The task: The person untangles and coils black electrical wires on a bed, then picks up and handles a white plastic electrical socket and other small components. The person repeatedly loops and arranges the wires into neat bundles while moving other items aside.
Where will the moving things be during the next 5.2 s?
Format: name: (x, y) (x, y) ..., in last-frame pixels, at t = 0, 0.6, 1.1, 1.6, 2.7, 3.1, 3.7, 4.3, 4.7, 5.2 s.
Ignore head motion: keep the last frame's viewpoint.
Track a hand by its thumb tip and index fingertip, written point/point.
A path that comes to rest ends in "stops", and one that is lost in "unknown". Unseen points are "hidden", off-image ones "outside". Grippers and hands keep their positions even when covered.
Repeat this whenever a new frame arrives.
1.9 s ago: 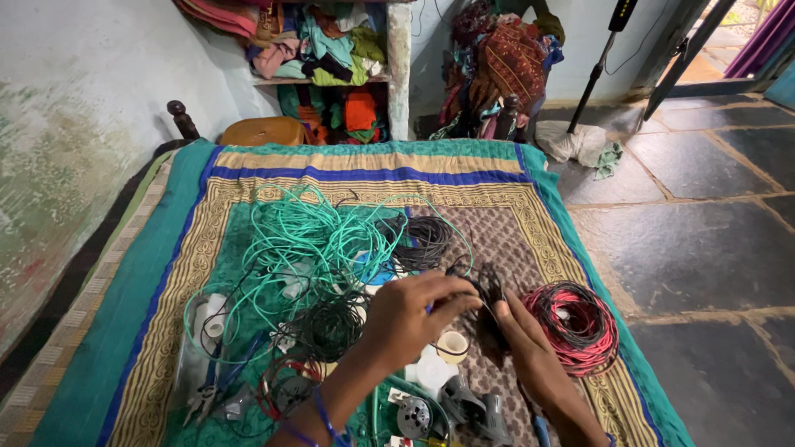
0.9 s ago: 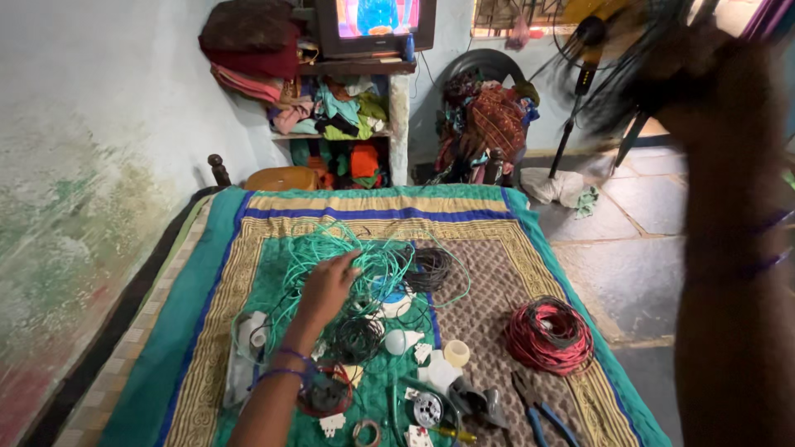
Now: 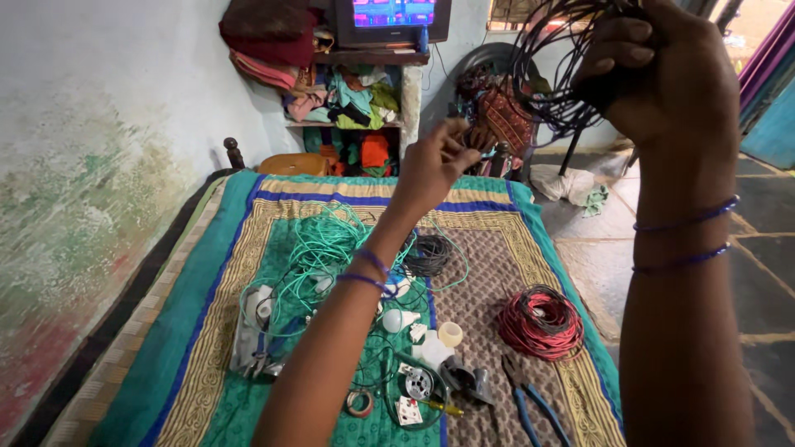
black wire coil: (574, 65) (619, 71) (596, 54) (465, 154) (470, 178) (469, 216) (464, 198) (446, 214) (459, 212) (468, 216)
left hand: (480, 151)/(469, 125) (472, 234)/(481, 237) (469, 272)/(464, 259) (397, 67)/(394, 58) (440, 158)/(441, 165) (468, 181)/(458, 197) (443, 180)/(436, 154) (445, 174)/(424, 151) (449, 172)/(453, 145) (461, 150)/(449, 143)
right hand: outside/(639, 6) outside/(735, 34) (574, 61)/(583, 48) (462, 130)/(472, 143) (481, 158)/(494, 178) (449, 186)/(436, 139) (463, 159)/(464, 157) (442, 168)/(425, 151) (454, 184)/(461, 152) (462, 171)/(484, 200)

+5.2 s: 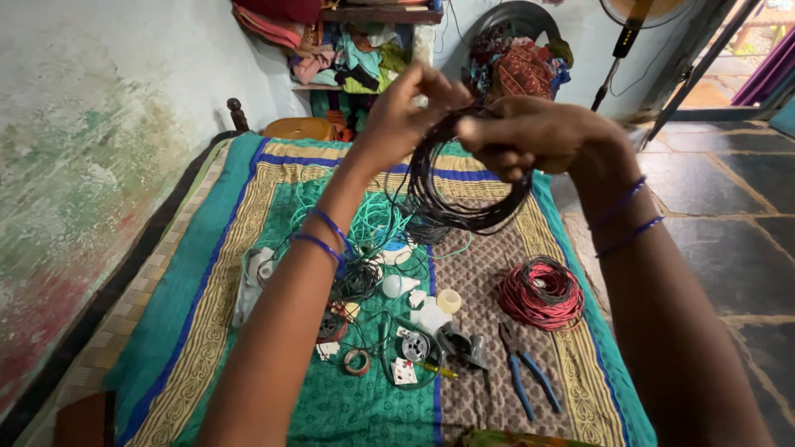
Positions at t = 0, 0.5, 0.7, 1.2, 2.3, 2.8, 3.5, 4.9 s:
black wire coil: (468, 171) (538, 58) (538, 65) (559, 73) (497, 151) (618, 22) (517, 64) (493, 82)
left hand: (464, 102)/(453, 96) (453, 189)/(459, 202) (433, 183)/(440, 197) (418, 154)/(420, 170) (441, 100)/(439, 92) (403, 175)/(413, 190) (490, 178)/(492, 174) (471, 135)/(474, 126)
right hand: (465, 123)/(485, 156) (599, 0)/(574, 30) (590, 9)/(570, 39) (612, 2)/(600, 36) (489, 88)/(516, 125) outside (490, 80)/(493, 84) (476, 108)/(477, 113)

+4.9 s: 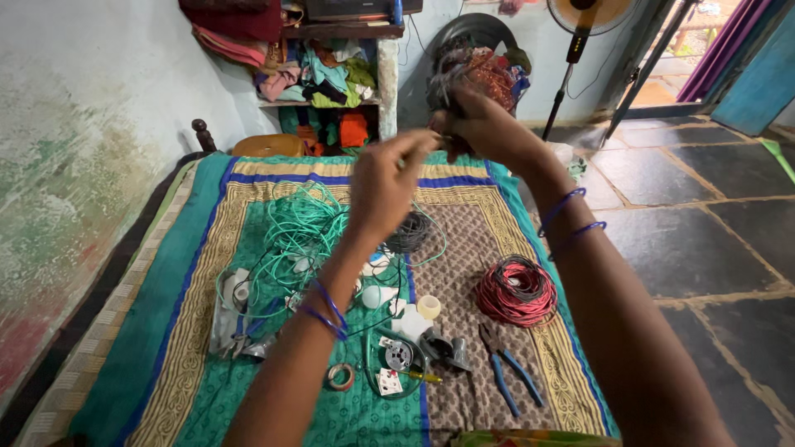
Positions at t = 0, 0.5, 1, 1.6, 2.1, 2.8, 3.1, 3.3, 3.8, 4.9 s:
black wire coil: (452, 89) (468, 132) (534, 65) (426, 175) (566, 66) (524, 90) (509, 96) (494, 116) (464, 91) (437, 150)
left hand: (434, 143)/(437, 133) (372, 125)/(378, 137) (461, 219)/(467, 223) (392, 131)/(382, 134) (344, 219)/(347, 203) (371, 330)/(386, 309) (421, 184)/(393, 161) (418, 153)/(428, 158) (416, 145)/(425, 153) (371, 107)/(370, 104)
right hand: (438, 116)/(440, 121) (482, 73)/(487, 104) (567, 12)/(553, 23) (420, 118)/(425, 159) (625, 11)/(651, 34) (560, 28)/(551, 48) (525, 37)/(523, 61) (500, 56)/(504, 84) (515, 11)/(506, 41) (455, 85)/(444, 127)

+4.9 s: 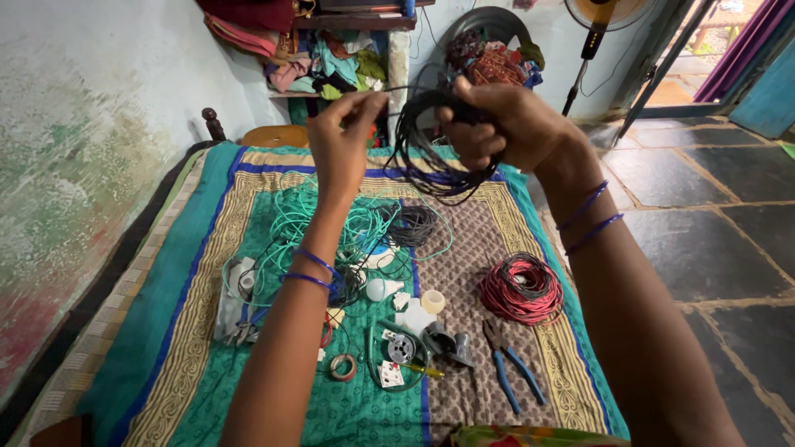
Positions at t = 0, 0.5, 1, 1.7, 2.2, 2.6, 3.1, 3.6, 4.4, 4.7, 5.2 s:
black wire coil: (445, 143) (512, 76) (472, 91) (490, 71) (480, 87) (445, 156) (513, 75) (497, 105) (437, 126) (470, 109) (600, 60)
left hand: (379, 98)/(379, 94) (464, 196)/(464, 198) (427, 128)/(427, 123) (416, 184)/(424, 185) (451, 170)/(450, 164) (384, 126)/(385, 118) (447, 232)/(449, 229) (411, 200)/(414, 193) (403, 192)/(414, 193) (430, 221)/(437, 221) (377, 277)/(392, 258)
right hand: (466, 77)/(453, 120) (541, 19)/(524, 36) (464, 116)/(464, 122) (555, 1)/(532, 18) (449, 119)/(454, 123) (447, 90)/(441, 135) (531, 37)/(520, 44) (465, 142)/(481, 129) (467, 60)/(457, 86) (515, 45)/(500, 64) (685, 5)/(673, 48)

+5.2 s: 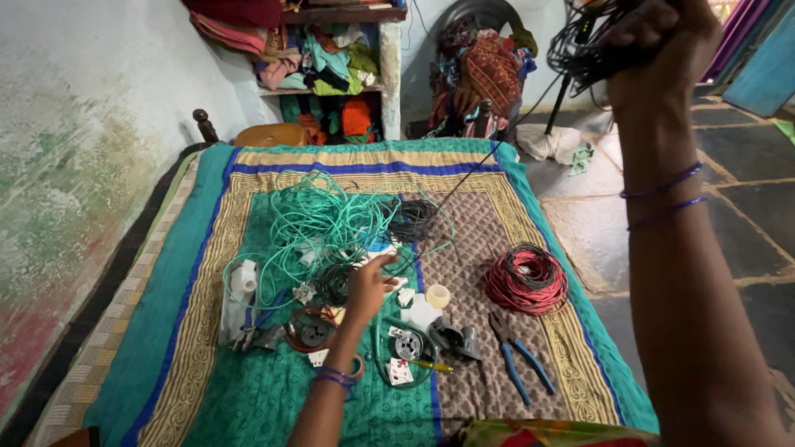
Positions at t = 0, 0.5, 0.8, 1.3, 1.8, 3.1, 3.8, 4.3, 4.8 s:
black wire coil: (602, 43) (684, 45) (684, 42) (541, 45) (495, 63) (476, 141) (534, 34) (474, 89) (475, 136)
left hand: (380, 274)/(395, 255) (280, 285)/(291, 273) (285, 305)/(290, 309) (451, 175)/(425, 143) (438, 140)/(459, 152) (409, 135)/(407, 131) (432, 188)/(439, 187) (427, 144)/(427, 134) (384, 137)/(385, 152)
right hand: outside/(679, 28) outside/(794, 23) outside outside outside/(545, 5) (449, 139)/(459, 161) outside (455, 113)/(460, 116) (499, 68)/(490, 115)

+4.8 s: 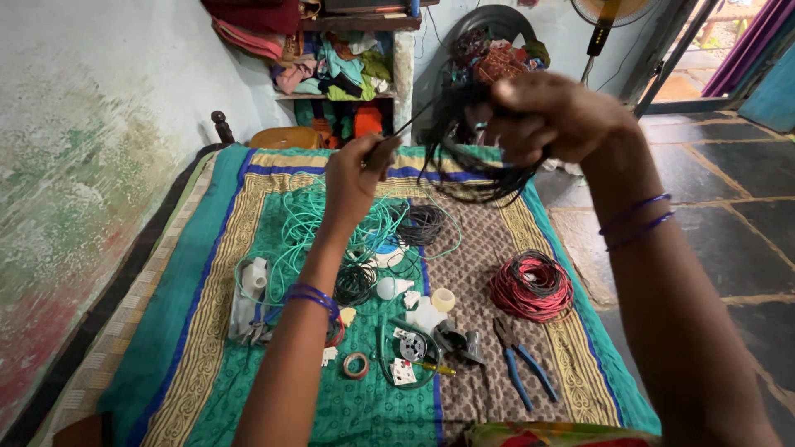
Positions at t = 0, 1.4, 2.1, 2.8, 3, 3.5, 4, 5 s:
black wire coil: (482, 144) (444, 247) (568, 183) (483, 215) (479, 245) (534, 237) (569, 208) (568, 222)
left hand: (393, 143)/(394, 157) (433, 195)/(432, 193) (455, 261)/(454, 269) (486, 229)/(487, 227) (486, 206)/(482, 204) (455, 216)/(453, 218) (477, 283)/(475, 283) (433, 273)/(434, 276)
right hand: (506, 79)/(497, 124) (476, 229)/(451, 243) (603, 179)/(581, 174) (492, 239)/(495, 230) (482, 253)/(474, 268) (600, 218)/(572, 224) (558, 215)/(558, 222) (609, 225)/(584, 221)

